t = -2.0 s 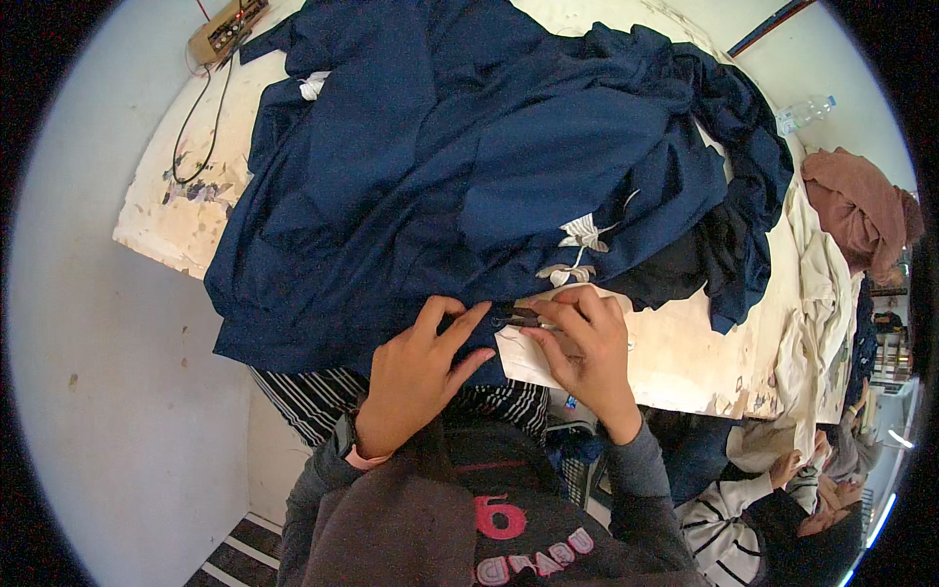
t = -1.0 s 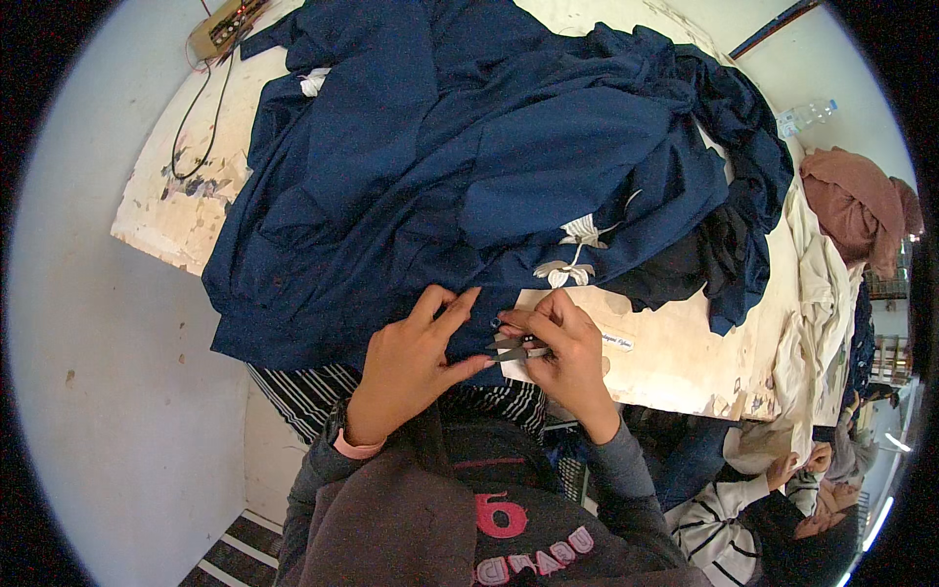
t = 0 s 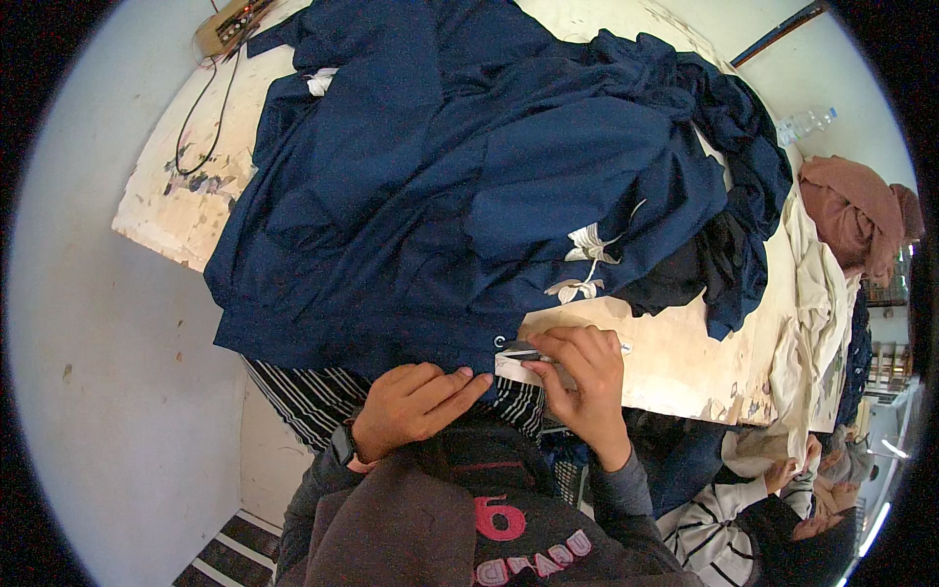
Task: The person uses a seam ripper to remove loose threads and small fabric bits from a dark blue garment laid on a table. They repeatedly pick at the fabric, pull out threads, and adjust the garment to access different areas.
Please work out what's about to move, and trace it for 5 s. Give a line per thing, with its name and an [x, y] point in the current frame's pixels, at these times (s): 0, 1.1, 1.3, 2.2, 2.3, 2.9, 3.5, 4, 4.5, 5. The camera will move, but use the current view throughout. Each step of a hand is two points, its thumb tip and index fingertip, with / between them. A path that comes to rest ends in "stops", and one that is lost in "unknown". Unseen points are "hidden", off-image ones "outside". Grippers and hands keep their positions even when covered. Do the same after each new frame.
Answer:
dark blue garment: [472, 185] [476, 179] [475, 170] [473, 164] [471, 163] [473, 162] [474, 163] [474, 161] [431, 121] [427, 164]
black thread snips: [528, 354] [546, 382] [524, 405] [510, 328] [509, 329] [515, 326] [496, 339] [534, 318] [470, 422] [620, 423]
left hand: [453, 395]/[487, 381] [463, 378]/[454, 366] [432, 328]/[403, 333] [436, 325]/[421, 322] [438, 326]/[422, 320] [436, 324]/[423, 313] [419, 309]/[421, 302] [417, 308]/[420, 290] [297, 172]/[303, 156] [481, 385]/[487, 345]
right hand: [531, 366]/[534, 341] [508, 386]/[508, 368] [504, 411]/[504, 386] [510, 343]/[519, 313] [510, 344]/[519, 315] [512, 335]/[522, 312] [499, 350]/[508, 330] [488, 320]/[503, 299] [466, 429]/[449, 411] [568, 414]/[580, 412]

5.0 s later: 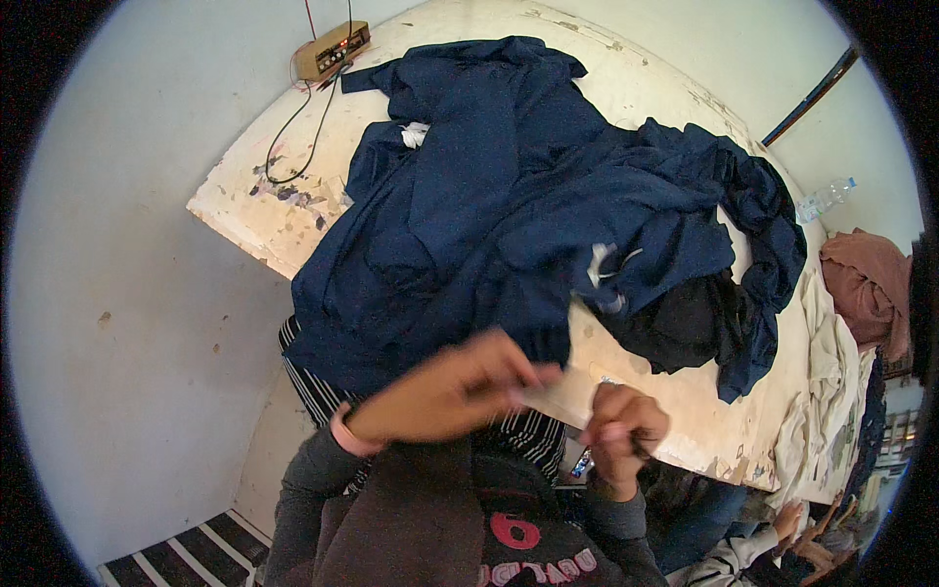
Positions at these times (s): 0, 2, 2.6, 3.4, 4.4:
dark blue garment: [506, 223] [529, 221] [529, 218] [538, 215] [539, 215]
black thread snips: [634, 443] [606, 381] [621, 363] [530, 351] [532, 348]
left hand: [524, 403]/[533, 372] [433, 293]/[416, 278] [367, 277]/[366, 242] [457, 339]/[449, 299] [440, 351]/[428, 309]
right hand: [593, 430]/[601, 435] [612, 392]/[587, 370] [590, 369]/[589, 337] [510, 361]/[527, 337] [510, 349]/[521, 331]

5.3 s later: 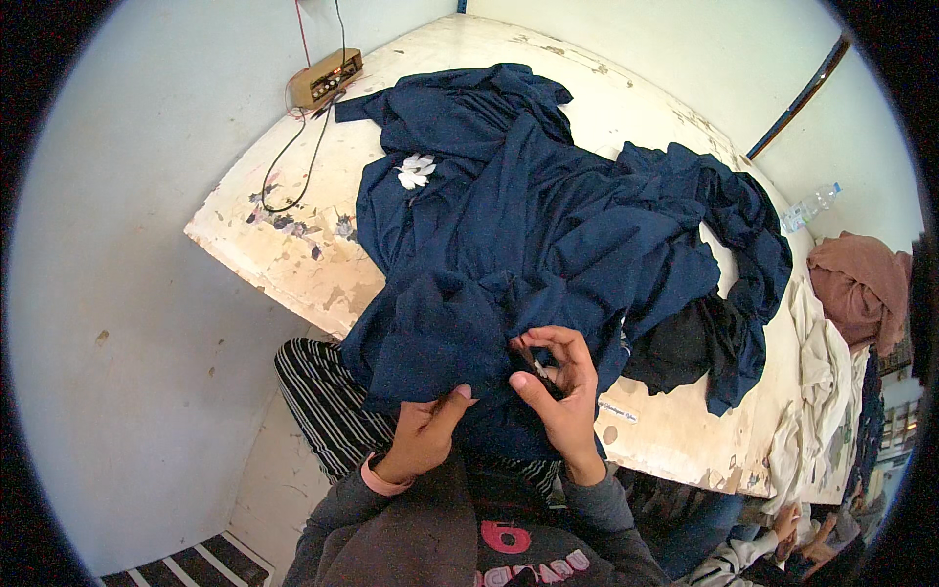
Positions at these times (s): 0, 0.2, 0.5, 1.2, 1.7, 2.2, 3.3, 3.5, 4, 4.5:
black thread snips: [537, 368] [537, 372] [565, 361] [556, 381] [542, 395] [547, 395] [545, 409] [528, 398] [530, 393] [514, 389]
left hand: [464, 391]/[465, 356] [465, 395]/[464, 357] [418, 375]/[415, 330] [483, 405]/[480, 366] [497, 418]/[502, 383] [494, 416]/[499, 381] [478, 399]/[473, 347] [487, 404]/[482, 348] [490, 407]/[486, 354] [491, 411]/[499, 367]
right hand: [512, 369]/[533, 334] [506, 377]/[528, 331] [532, 364]/[560, 329] [535, 389]/[556, 358] [517, 400]/[533, 376] [515, 404]/[537, 380] [510, 416]/[529, 388] [510, 406]/[525, 381] [515, 400]/[527, 380] [502, 400]/[515, 372]

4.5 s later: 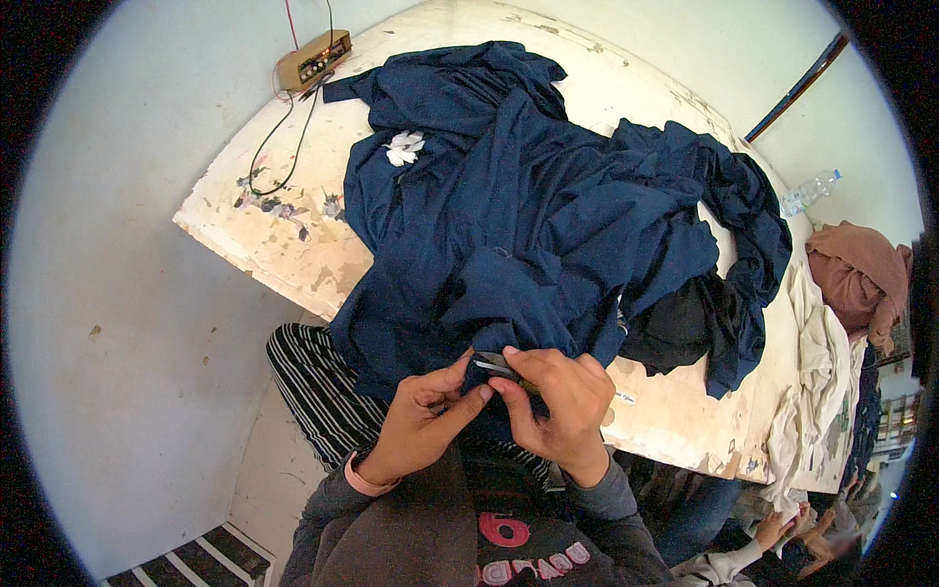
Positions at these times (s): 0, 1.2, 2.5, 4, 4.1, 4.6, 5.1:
black thread snips: [506, 370] [515, 369] [519, 328] [518, 290] [532, 275] [542, 256] [592, 255]
left hand: [483, 393]/[491, 347] [475, 380]/[473, 333] [418, 327]/[435, 349] [373, 321]/[374, 327] [323, 325]/[325, 321] [436, 334]/[409, 325] [445, 341]/[443, 282]
right hand: [494, 381]/[508, 352] [499, 384]/[516, 359] [503, 339]/[524, 312] [481, 309]/[488, 303] [490, 289]/[493, 280] [503, 274]/[495, 252] [549, 260]/[550, 262]

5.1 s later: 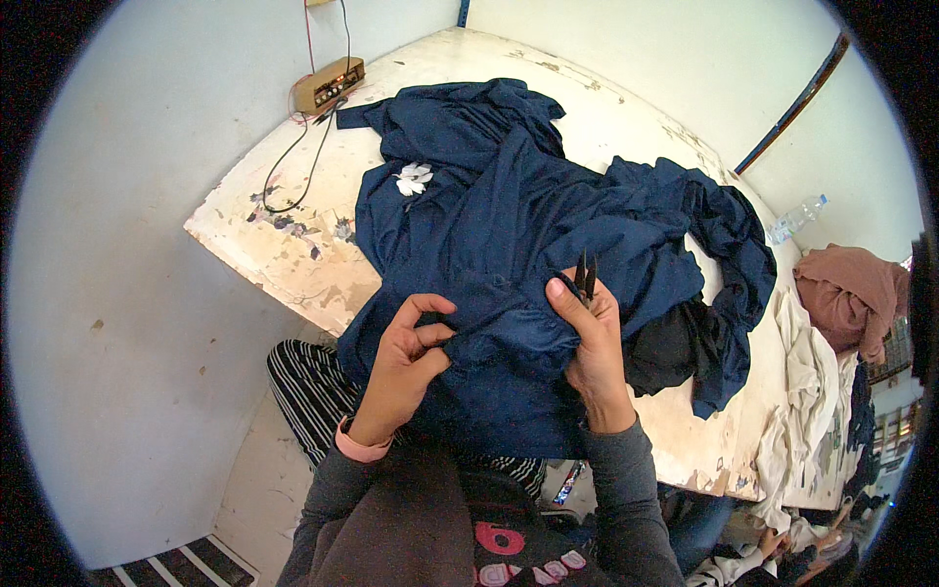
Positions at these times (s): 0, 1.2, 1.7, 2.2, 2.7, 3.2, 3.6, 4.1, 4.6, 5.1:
black thread snips: [585, 282] [545, 340] [531, 360] [537, 368] [538, 356] [532, 313] [553, 302] [554, 375] [608, 376] [591, 443]
left hand: [449, 358]/[450, 304] [502, 400]/[508, 371] [485, 368]/[498, 324] [495, 383]/[510, 335] [491, 386]/[499, 320] [308, 333]/[275, 301] [443, 362]/[410, 308] [465, 366]/[435, 293] [440, 339]/[437, 304] [471, 367]/[409, 275]
right hand: [547, 285]/[548, 287] [539, 345]/[532, 325] [512, 366]/[534, 353] [517, 372]/[539, 358] [508, 365]/[527, 354] [495, 311]/[509, 323] [519, 302]/[531, 313] [531, 368]/[522, 339] [554, 365]/[566, 360] [562, 436]/[555, 420]

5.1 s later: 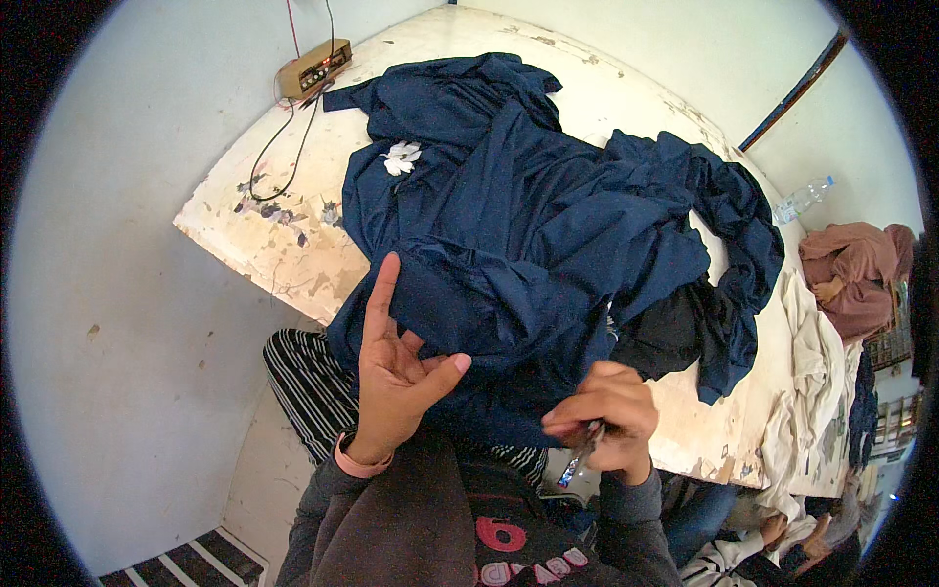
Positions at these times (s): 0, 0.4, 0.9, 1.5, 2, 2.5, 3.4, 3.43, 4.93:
black thread snips: [590, 437] [605, 431] [514, 474] [521, 390] [522, 384] [508, 405] [552, 379] [551, 376] [556, 370]
left hand: [462, 356]/[393, 259] [456, 352]/[374, 271] [506, 400]/[501, 373] [491, 373]/[477, 366] [496, 380]/[480, 372] [274, 299]/[274, 289] [483, 382]/[480, 334] [485, 381]/[482, 333] [495, 387]/[479, 318]
right hand: [559, 429]/[551, 413] [554, 442]/[562, 433] [479, 452]/[485, 436] [523, 406]/[544, 378] [519, 399]/[539, 377] [510, 407]/[504, 379] [527, 391]/[541, 366] [527, 389]/[541, 366] [522, 378]/[530, 364]

